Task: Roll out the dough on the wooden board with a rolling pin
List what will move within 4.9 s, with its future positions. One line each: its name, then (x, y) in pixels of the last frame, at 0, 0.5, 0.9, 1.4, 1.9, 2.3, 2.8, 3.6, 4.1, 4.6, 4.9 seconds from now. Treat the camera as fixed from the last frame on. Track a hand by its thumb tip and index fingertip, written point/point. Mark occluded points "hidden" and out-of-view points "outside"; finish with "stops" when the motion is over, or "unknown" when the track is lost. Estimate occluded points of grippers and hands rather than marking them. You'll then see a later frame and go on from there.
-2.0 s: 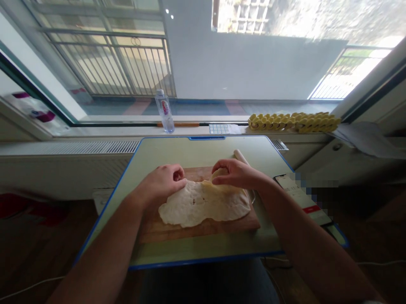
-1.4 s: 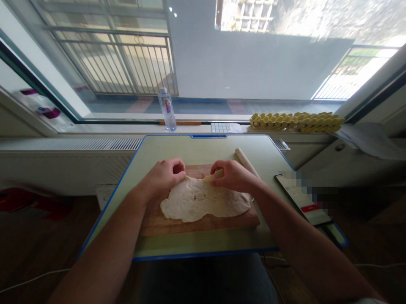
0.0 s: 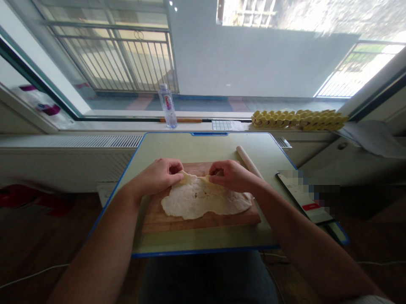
flat sheet of pale dough: (204, 197) (204, 199) (204, 197) (203, 197) (202, 197) (200, 201) (199, 204) (207, 189) (211, 191) (207, 187) (209, 193)
left hand: (184, 177)/(181, 178) (187, 184)/(182, 182) (188, 178)/(182, 177) (190, 187)/(188, 176) (189, 189)/(182, 186) (188, 196)/(182, 191) (189, 208)/(186, 198) (191, 171)/(187, 169) (194, 174)/(193, 165) (235, 202)/(240, 185) (232, 212)/(248, 211)
right hand: (211, 178)/(210, 178) (210, 186)/(211, 185) (213, 192)/(211, 180) (216, 189)/(224, 187) (214, 196)/(227, 189) (218, 208)/(224, 200) (231, 214)/(228, 206) (224, 176)/(222, 168) (233, 175)/(233, 171) (234, 171)/(229, 163) (253, 188)/(238, 173)

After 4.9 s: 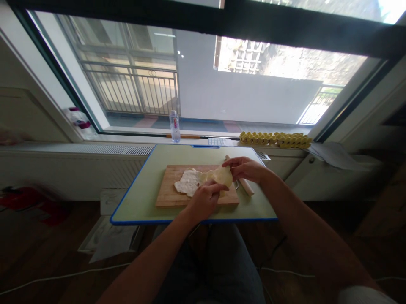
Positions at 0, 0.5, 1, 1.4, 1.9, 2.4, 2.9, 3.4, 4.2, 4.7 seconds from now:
flat sheet of pale dough: (204, 179) (203, 182) (202, 181) (195, 184) (193, 181) (197, 179) (192, 187) stops
left hand: (218, 191)/(229, 191) (221, 198)/(221, 187) (203, 190)/(207, 176) (186, 189)/(186, 185) (181, 191)/(184, 179) (188, 186)/(190, 178) (200, 173)/(201, 168) (196, 176)/(196, 173) (193, 177)/(197, 176) (194, 172)/(193, 172)
right hand: (232, 174)/(223, 167) (228, 174)/(230, 173) (217, 169)/(219, 169) (195, 169)/(193, 164) (188, 200)/(196, 179) (183, 218)/(192, 186) (201, 185)/(204, 176) (203, 178)/(203, 177) (199, 179)/(200, 174) (201, 178)/(202, 177)

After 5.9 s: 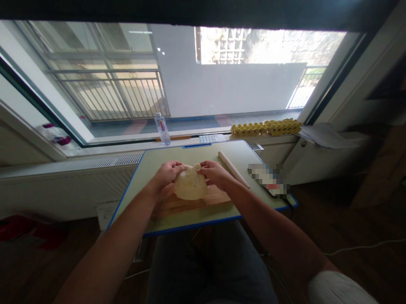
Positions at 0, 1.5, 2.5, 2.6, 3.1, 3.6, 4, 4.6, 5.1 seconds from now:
flat sheet of pale dough: (191, 183) (181, 183) (191, 181) stops
wooden rolling pin: (233, 170) (233, 170) (233, 170) (231, 167) (196, 168) (196, 170) (198, 177) (197, 176) (195, 169)
left hand: (189, 166)/(186, 169) (168, 163)/(168, 157) (181, 174)/(183, 167) (186, 178)/(189, 172) (176, 166)/(179, 160) (187, 166)/(187, 160) (188, 177)/(185, 167) (187, 171)/(184, 165) (192, 157)/(189, 153)
right hand: (196, 171)/(196, 168) (168, 184)/(180, 170) (216, 164)/(220, 155) (228, 170)/(232, 163) (210, 173)/(208, 170) (203, 164)/(204, 159) (205, 171)/(210, 162) (204, 167)/(204, 157) (200, 159)/(201, 153)

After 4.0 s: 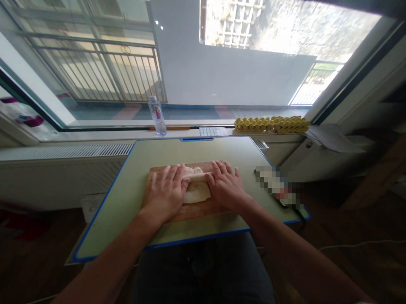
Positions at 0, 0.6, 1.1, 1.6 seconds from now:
wooden rolling pin: (197, 177) (196, 175) (194, 166) (194, 168)
left hand: (187, 177)/(183, 163) (185, 170)/(181, 161) (192, 153)/(188, 147) (193, 156)/(189, 149)
right hand: (207, 171)/(212, 160) (206, 166)/(205, 153) (201, 156)/(202, 148) (202, 160)/(202, 151)

